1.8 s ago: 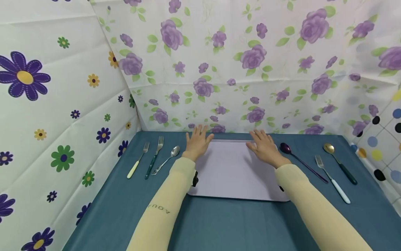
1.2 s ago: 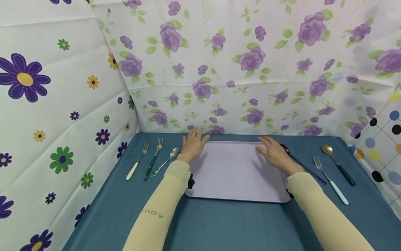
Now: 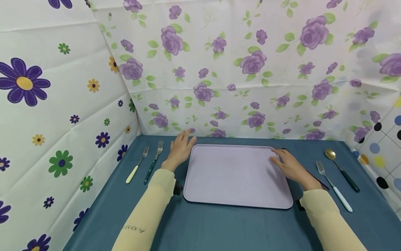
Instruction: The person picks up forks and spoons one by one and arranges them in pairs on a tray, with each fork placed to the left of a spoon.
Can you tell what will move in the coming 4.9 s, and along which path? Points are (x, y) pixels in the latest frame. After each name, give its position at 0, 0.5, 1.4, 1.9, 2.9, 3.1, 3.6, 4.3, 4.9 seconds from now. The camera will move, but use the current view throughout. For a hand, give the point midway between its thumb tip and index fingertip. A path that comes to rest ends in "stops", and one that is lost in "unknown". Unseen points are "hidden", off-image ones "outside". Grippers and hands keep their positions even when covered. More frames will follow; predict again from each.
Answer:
right hand: (266, 152) (270, 155) (275, 161) (276, 166) (277, 169) stops

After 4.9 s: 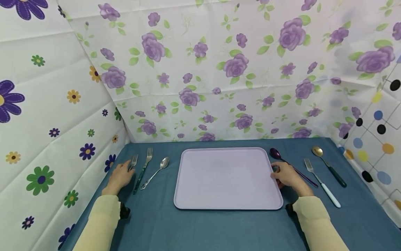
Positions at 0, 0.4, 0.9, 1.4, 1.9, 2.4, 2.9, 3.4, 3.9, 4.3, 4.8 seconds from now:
cream-handled fork: (127, 172) (127, 172) (127, 172) (127, 171) (131, 167) (137, 163) (146, 163) (153, 159) (160, 159) (165, 159) (170, 161)
left hand: (131, 164) (130, 165) (128, 169) (127, 172) (131, 165) (138, 160) (146, 157) (154, 156) (160, 154) (166, 155) (171, 158)

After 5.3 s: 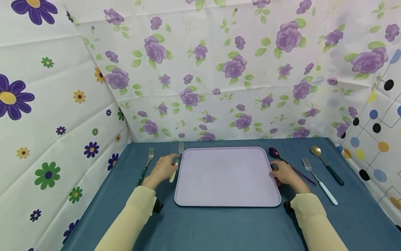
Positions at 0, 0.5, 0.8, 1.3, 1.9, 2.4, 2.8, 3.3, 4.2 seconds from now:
cream-handled fork: (177, 162) (181, 167) (183, 170) (184, 173) (186, 175) stops
left hand: (177, 160) (180, 164) (182, 166) (184, 171) (187, 173) (187, 174) (187, 175) (187, 173) (185, 169)

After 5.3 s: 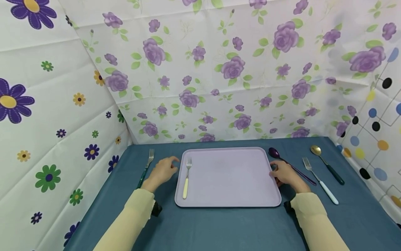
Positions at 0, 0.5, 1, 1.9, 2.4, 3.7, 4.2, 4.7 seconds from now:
left hand: (177, 164) (172, 163) (166, 165) (160, 166) (157, 170) (159, 174) (159, 173) (163, 171)

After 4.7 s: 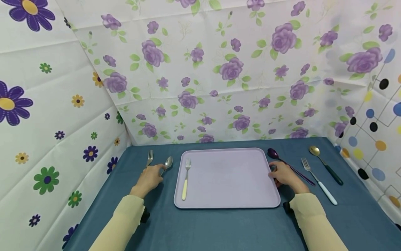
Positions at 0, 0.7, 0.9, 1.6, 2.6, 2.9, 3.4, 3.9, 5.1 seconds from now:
ornate silver spoon: (162, 174) (165, 171) (167, 170) (173, 170) (185, 169) (187, 169) (190, 171) (191, 174) (194, 178)
left hand: (163, 172) (164, 170) (167, 169) (173, 169) (185, 168) (187, 167) (190, 169) (191, 171) (192, 179)

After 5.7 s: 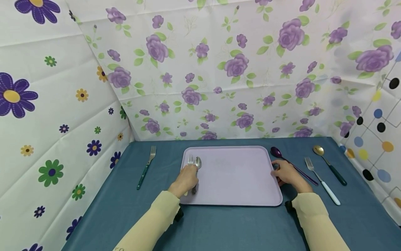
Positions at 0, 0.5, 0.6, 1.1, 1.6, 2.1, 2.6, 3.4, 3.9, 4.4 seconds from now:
left hand: (194, 175) (194, 175) (194, 175) (194, 173) (193, 166) (190, 163) (184, 160) (173, 158) (167, 158) (161, 158)

